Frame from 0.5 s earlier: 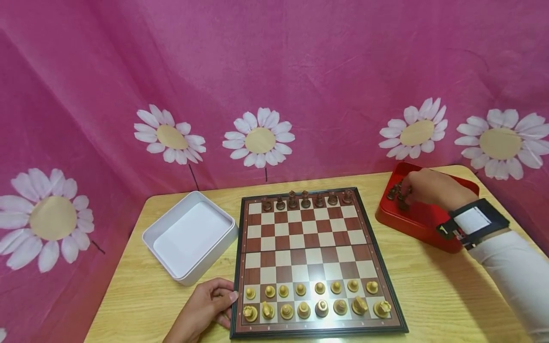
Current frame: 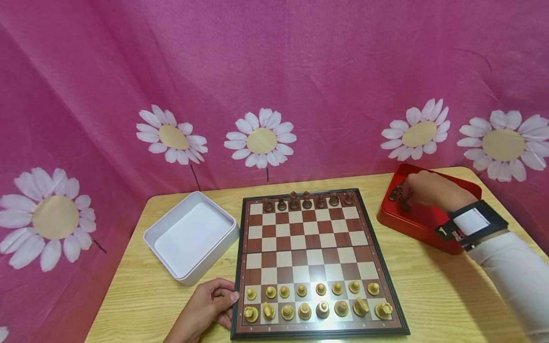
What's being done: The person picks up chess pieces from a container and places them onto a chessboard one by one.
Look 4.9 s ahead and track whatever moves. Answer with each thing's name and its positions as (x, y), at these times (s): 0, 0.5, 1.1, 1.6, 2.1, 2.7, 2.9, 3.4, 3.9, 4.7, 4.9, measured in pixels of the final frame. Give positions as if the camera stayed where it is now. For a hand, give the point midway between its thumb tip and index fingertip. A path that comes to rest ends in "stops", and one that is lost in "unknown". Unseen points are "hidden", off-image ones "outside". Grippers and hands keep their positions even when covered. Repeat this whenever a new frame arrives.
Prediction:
dark brown chess rook: (404, 205) (403, 204) (401, 197) (383, 189) (359, 190) (333, 187) (323, 187) (296, 188) (269, 192) (252, 204) (252, 205)
right hand: (403, 202) (401, 200) (397, 194) (379, 189) (355, 186) (336, 182) (327, 183) (298, 185) (271, 188) (254, 197) (254, 197)

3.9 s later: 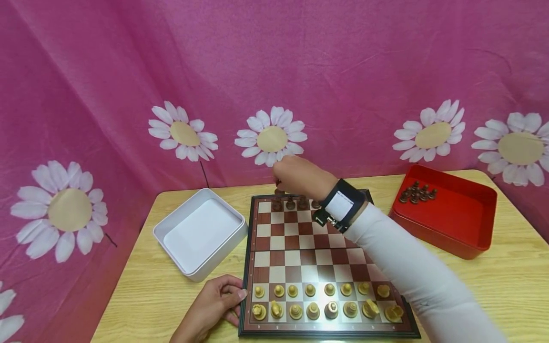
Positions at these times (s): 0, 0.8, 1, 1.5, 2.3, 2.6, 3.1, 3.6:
dark brown chess rook: (279, 191) (261, 202) stops
right hand: (281, 187) (263, 195) (263, 196) (263, 198) (262, 194) (262, 192) (262, 194) (277, 195)

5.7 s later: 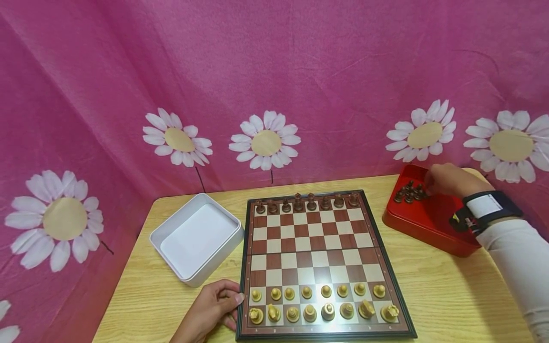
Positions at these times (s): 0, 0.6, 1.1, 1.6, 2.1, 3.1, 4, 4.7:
dark brown chess pawn: (428, 191) (429, 191) (428, 186) (406, 188) (380, 197) (359, 212) stops
right hand: (424, 189) (427, 186) (424, 181) (402, 182) (376, 197) (358, 210) (355, 209) (366, 197)

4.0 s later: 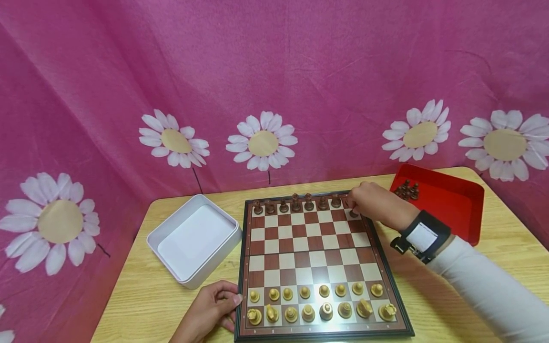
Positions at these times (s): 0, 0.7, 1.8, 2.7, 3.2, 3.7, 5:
dark brown chess pawn: (413, 194) (413, 194) (413, 194) (414, 196) (418, 196) (424, 188) (356, 196)
right hand: (352, 209) (363, 196) (413, 191) (413, 192) (416, 192) (419, 182) (355, 195)

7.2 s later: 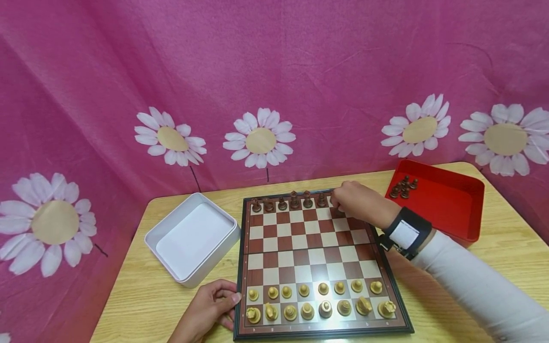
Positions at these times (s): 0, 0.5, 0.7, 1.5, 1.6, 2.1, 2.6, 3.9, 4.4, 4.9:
dark brown chess pawn: (404, 192) (404, 192) (404, 192) (404, 192) (404, 192) (404, 193) (405, 193) (388, 180) (360, 187) (336, 195)
right hand: (337, 208) (338, 206) (345, 201) (399, 184) (401, 186) (402, 191) (405, 189) (386, 178) (358, 186) (339, 196)

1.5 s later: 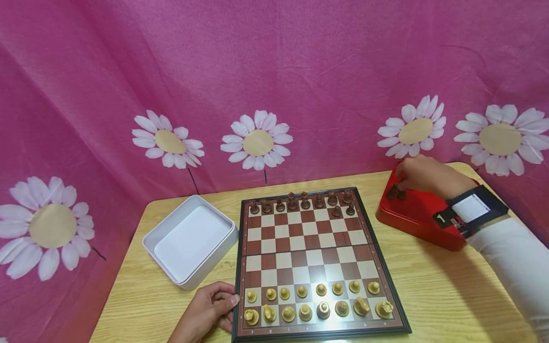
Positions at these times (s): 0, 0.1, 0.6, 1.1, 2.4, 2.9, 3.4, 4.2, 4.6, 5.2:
dark brown chess pawn: (401, 194) (401, 194) (400, 194) (402, 194) (384, 181) (357, 188) (333, 196) (322, 213) stops
right hand: (396, 185) (398, 186) (399, 191) (401, 190) (383, 179) (355, 187) (336, 197) (321, 211) stops

